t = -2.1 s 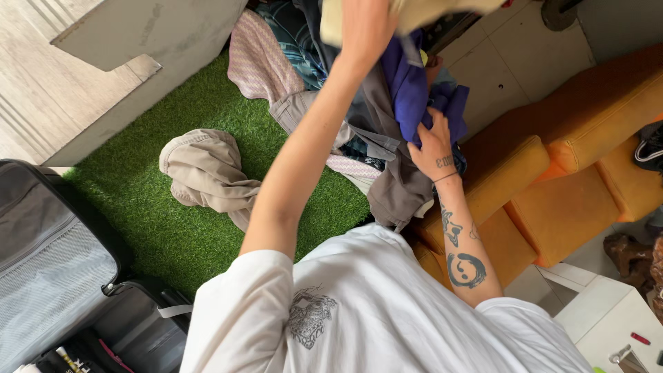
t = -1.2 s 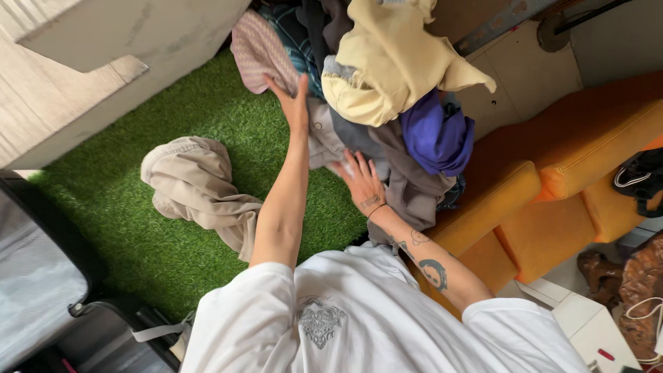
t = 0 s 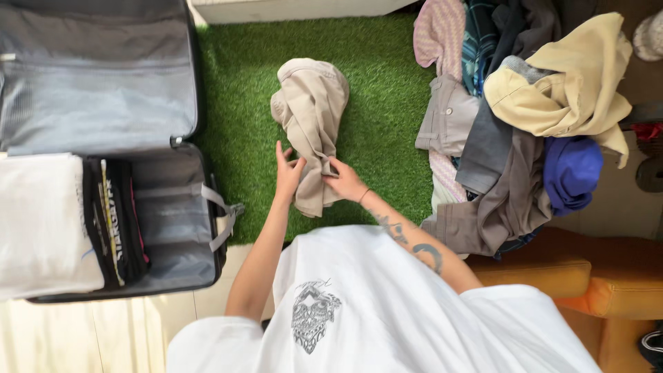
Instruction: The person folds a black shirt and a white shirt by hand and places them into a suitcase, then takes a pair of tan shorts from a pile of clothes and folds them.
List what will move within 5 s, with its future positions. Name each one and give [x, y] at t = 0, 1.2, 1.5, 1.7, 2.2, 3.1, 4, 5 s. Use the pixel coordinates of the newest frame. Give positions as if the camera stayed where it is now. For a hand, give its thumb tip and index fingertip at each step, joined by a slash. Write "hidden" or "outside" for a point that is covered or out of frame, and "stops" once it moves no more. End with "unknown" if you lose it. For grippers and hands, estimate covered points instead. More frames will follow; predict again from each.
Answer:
tan shorts: [311, 122] [325, 154] [331, 163] [335, 149] [335, 115] [334, 138] [323, 64] [326, 106]
left hand: [305, 158]/[279, 141] [317, 182]/[322, 176] [302, 187]/[299, 164] [269, 162]/[271, 147] [265, 153]/[242, 141] [267, 153]/[240, 135] [178, 76]/[161, 62] [290, 98]/[269, 68]
right hand: [322, 178]/[321, 160] [331, 180]/[331, 159] [365, 155]/[360, 152] [413, 131]/[409, 132] [421, 134]/[420, 144] [410, 143]/[426, 135] unknown

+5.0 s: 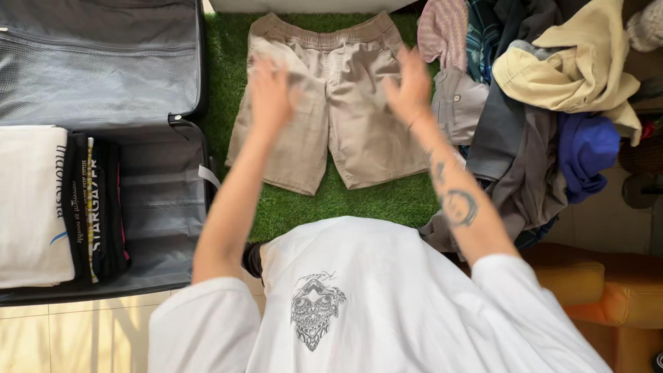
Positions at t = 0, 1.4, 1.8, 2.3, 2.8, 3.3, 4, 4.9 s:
tan shorts: [328, 102] [328, 107] [332, 101] [369, 111] [375, 110] [355, 112] [342, 127] [350, 125]
left hand: [296, 88]/[279, 58] [250, 106]/[229, 92] [258, 64]/[259, 65] [357, 11]/[346, 4] [341, 139]/[332, 122] [308, 151]/[304, 151] [290, 145]/[283, 147] [304, 185]/[317, 155]
right hand: [385, 76]/[406, 43] [272, 205]/[266, 158] [272, 186]/[268, 177] [383, 169]/[383, 161] [413, 170]/[420, 169] [400, 155]/[414, 139] [381, 178]/[390, 174] [404, 184]/[393, 163]

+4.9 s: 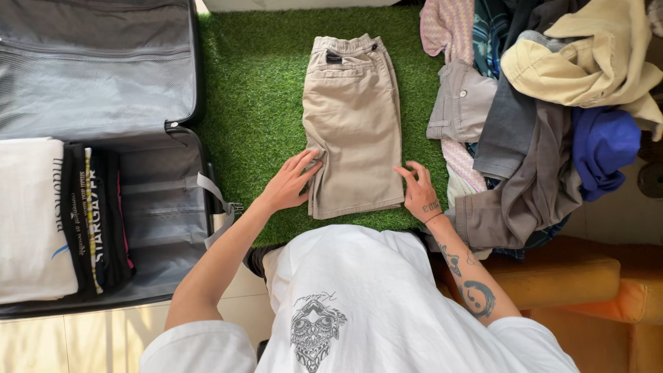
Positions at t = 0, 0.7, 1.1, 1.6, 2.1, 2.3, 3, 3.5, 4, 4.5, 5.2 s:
tan shorts: [353, 128] [350, 126] [348, 109] [350, 109] [349, 108] [350, 110] [348, 112] [344, 113] [344, 143] [341, 149] [346, 140]
left hand: [309, 192]/[321, 162] [309, 181]/[315, 172] [308, 156]/[304, 155] [309, 157]/[309, 158] [311, 139]/[312, 149] [307, 139]/[305, 141] [340, 160]/[326, 130] [313, 174]/[319, 138] [326, 201]/[322, 164] [332, 138]/[325, 110] [365, 172]/[365, 144]
right hand: [411, 186]/[399, 165] [401, 183]/[385, 170] [391, 145]/[397, 144] [400, 141]/[399, 154] [390, 128]/[394, 131] [391, 126]/[398, 124] [355, 156]/[366, 126] [371, 180]/[374, 136] [366, 196]/[365, 166] [339, 142]/[346, 111] [370, 86]/[379, 84]

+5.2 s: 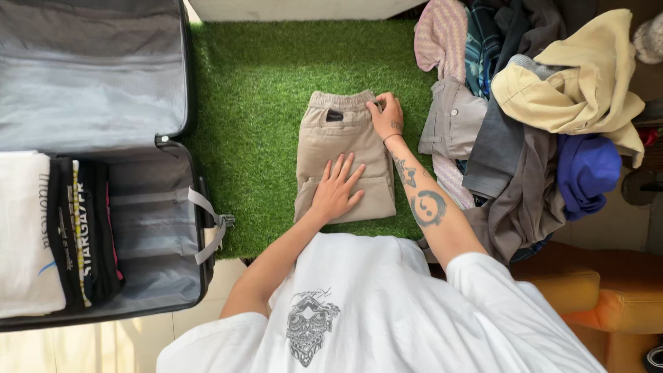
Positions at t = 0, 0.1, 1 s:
left hand: [362, 193]/[363, 164] [363, 194]/[364, 165] [337, 218]/[329, 191]
right hand: [368, 104]/[377, 102] [367, 105]/[378, 98] [316, 166]/[330, 133]

